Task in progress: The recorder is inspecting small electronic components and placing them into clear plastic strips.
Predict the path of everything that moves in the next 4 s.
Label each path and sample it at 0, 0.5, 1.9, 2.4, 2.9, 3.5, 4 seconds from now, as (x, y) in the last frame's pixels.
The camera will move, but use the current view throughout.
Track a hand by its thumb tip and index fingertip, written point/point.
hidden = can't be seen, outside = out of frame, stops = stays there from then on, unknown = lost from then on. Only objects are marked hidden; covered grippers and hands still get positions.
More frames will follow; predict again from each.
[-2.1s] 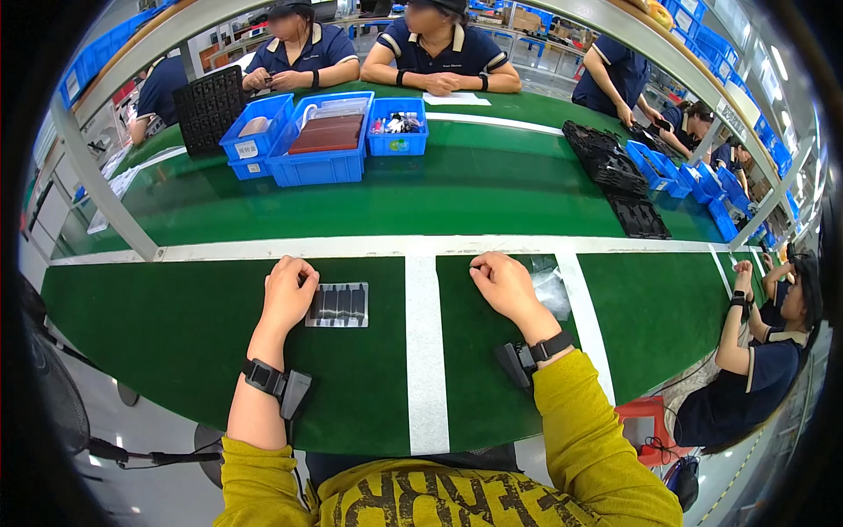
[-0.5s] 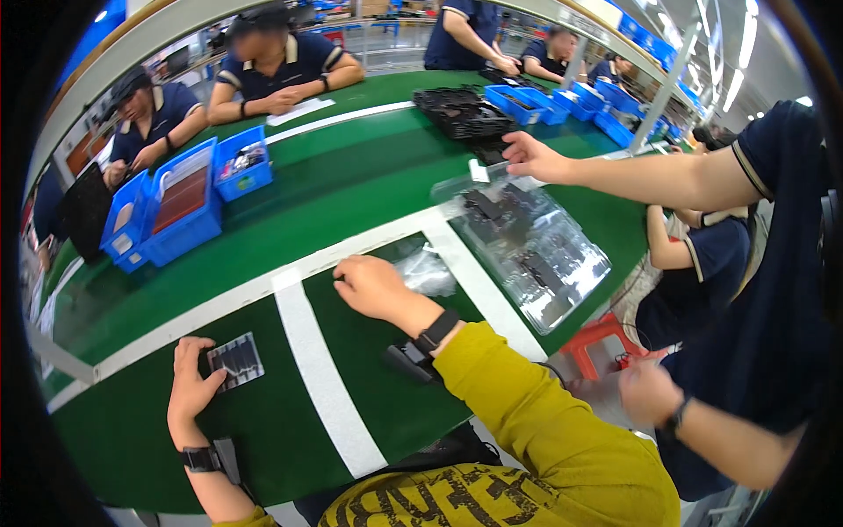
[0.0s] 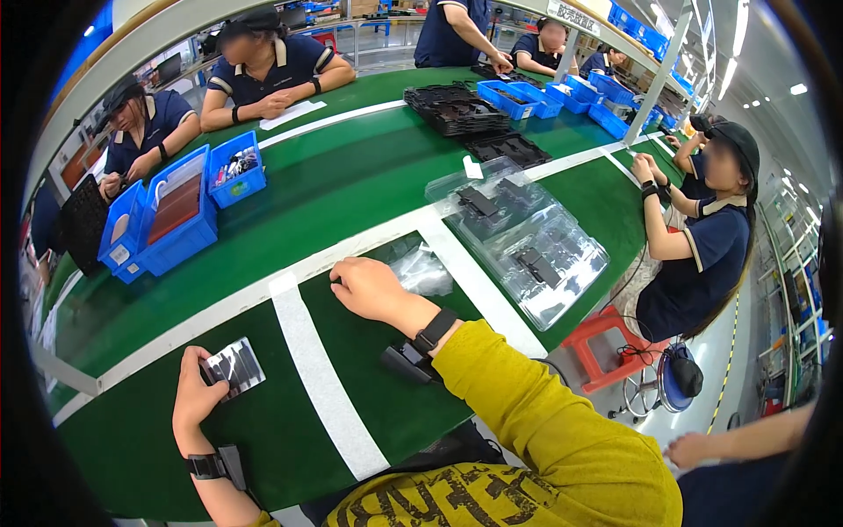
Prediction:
small clear sheet of black strips: (233, 369) (234, 371) (238, 363) (240, 359) (239, 361) (241, 367) (253, 354)
left hand: (218, 387)/(203, 361) (221, 388)/(211, 363) (224, 376)/(219, 354) (221, 368)/(222, 349) (223, 360)/(222, 351) (223, 360)/(221, 352) (222, 347)/(223, 342)

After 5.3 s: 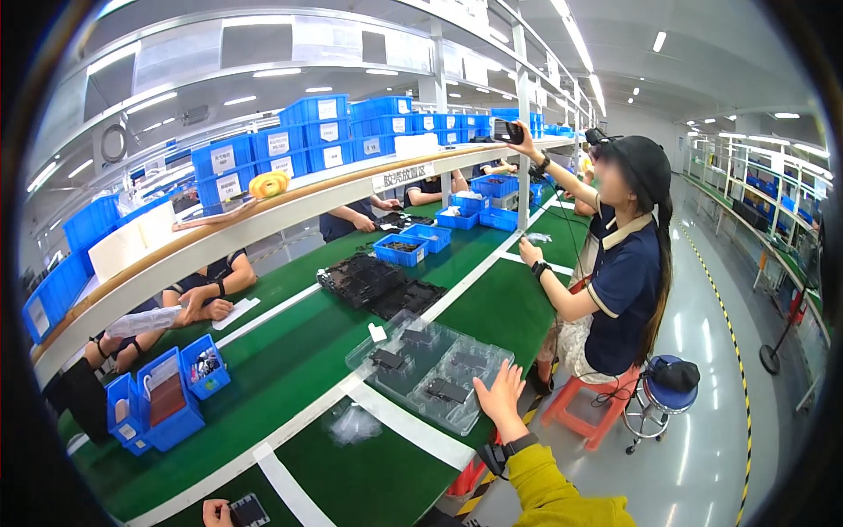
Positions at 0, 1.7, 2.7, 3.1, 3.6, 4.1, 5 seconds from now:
left hand: (223, 505)/(222, 500) (214, 512)/(217, 514) (208, 514)/(211, 515) (207, 513)/(210, 514) (213, 513)/(217, 514) (215, 510)/(219, 511) (222, 511)/(225, 510)
right hand: (473, 382)/(506, 359) (500, 375)/(515, 353) (520, 362)/(516, 356) (522, 361)/(516, 355) (521, 362)/(518, 357) (518, 363)/(516, 357) (514, 365)/(520, 351)

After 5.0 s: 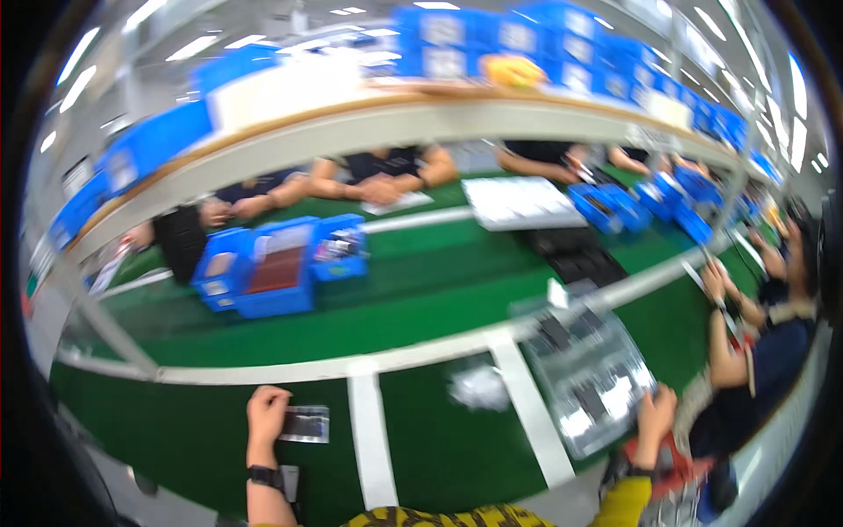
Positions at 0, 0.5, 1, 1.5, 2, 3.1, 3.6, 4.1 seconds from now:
left hand: (283, 397)/(287, 397) (304, 387)/(306, 386) (232, 401)/(232, 407) (218, 388)/(218, 404) (238, 390)/(240, 390) (264, 395)/(272, 394) (274, 391)/(278, 389) (357, 448)/(367, 442)
right hand: (649, 396)/(662, 385) (657, 371)/(665, 372) (674, 393)/(677, 383) (634, 447)/(636, 446) (621, 454)/(619, 457) (498, 441)/(490, 449) (534, 440)/(523, 444) (555, 427)/(555, 421)

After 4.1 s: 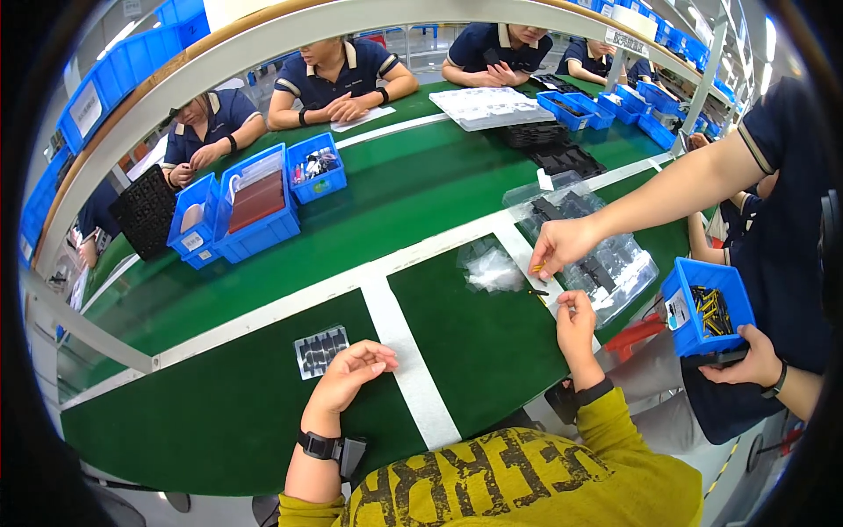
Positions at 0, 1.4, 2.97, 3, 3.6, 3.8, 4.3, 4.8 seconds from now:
small clear sheet of black strips: (321, 352) (321, 352) (301, 362) stops
left hand: (383, 365)/(391, 356) (304, 342)/(298, 324) (294, 363)/(289, 343) (293, 362)/(288, 343) (360, 327)/(364, 323) (354, 329)/(357, 326) (366, 330)/(367, 323) (393, 346)/(392, 350)
right hand: (563, 306)/(562, 300) (621, 244)/(625, 230) (625, 249)/(630, 252) (626, 249)/(631, 251) (552, 278)/(552, 279) (550, 277)/(551, 277) (546, 271)/(547, 270) (405, 349)/(411, 344)

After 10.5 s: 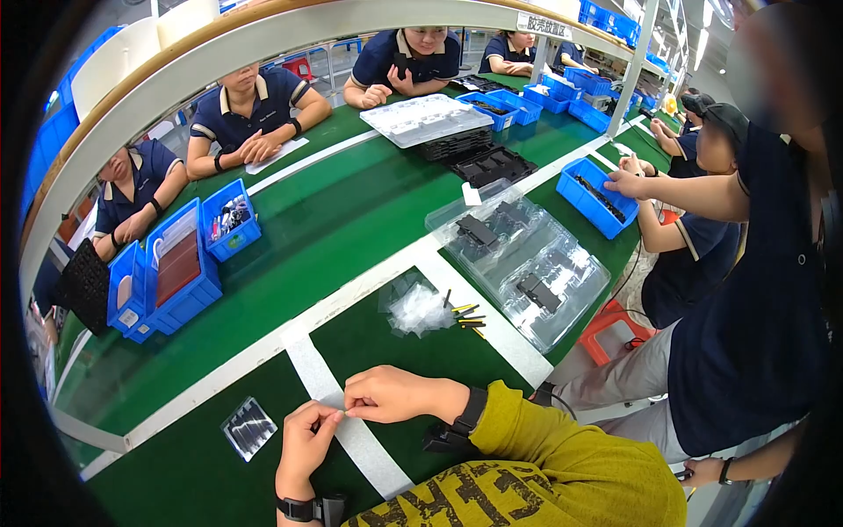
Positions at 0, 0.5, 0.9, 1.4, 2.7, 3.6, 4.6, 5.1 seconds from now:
right hand: (354, 416)/(358, 409) (355, 416)/(360, 410) (356, 415)/(360, 409) (357, 415)/(363, 409) (353, 413)/(360, 406) (355, 413)/(359, 406) (481, 269)/(477, 266) (590, 252)/(594, 253)

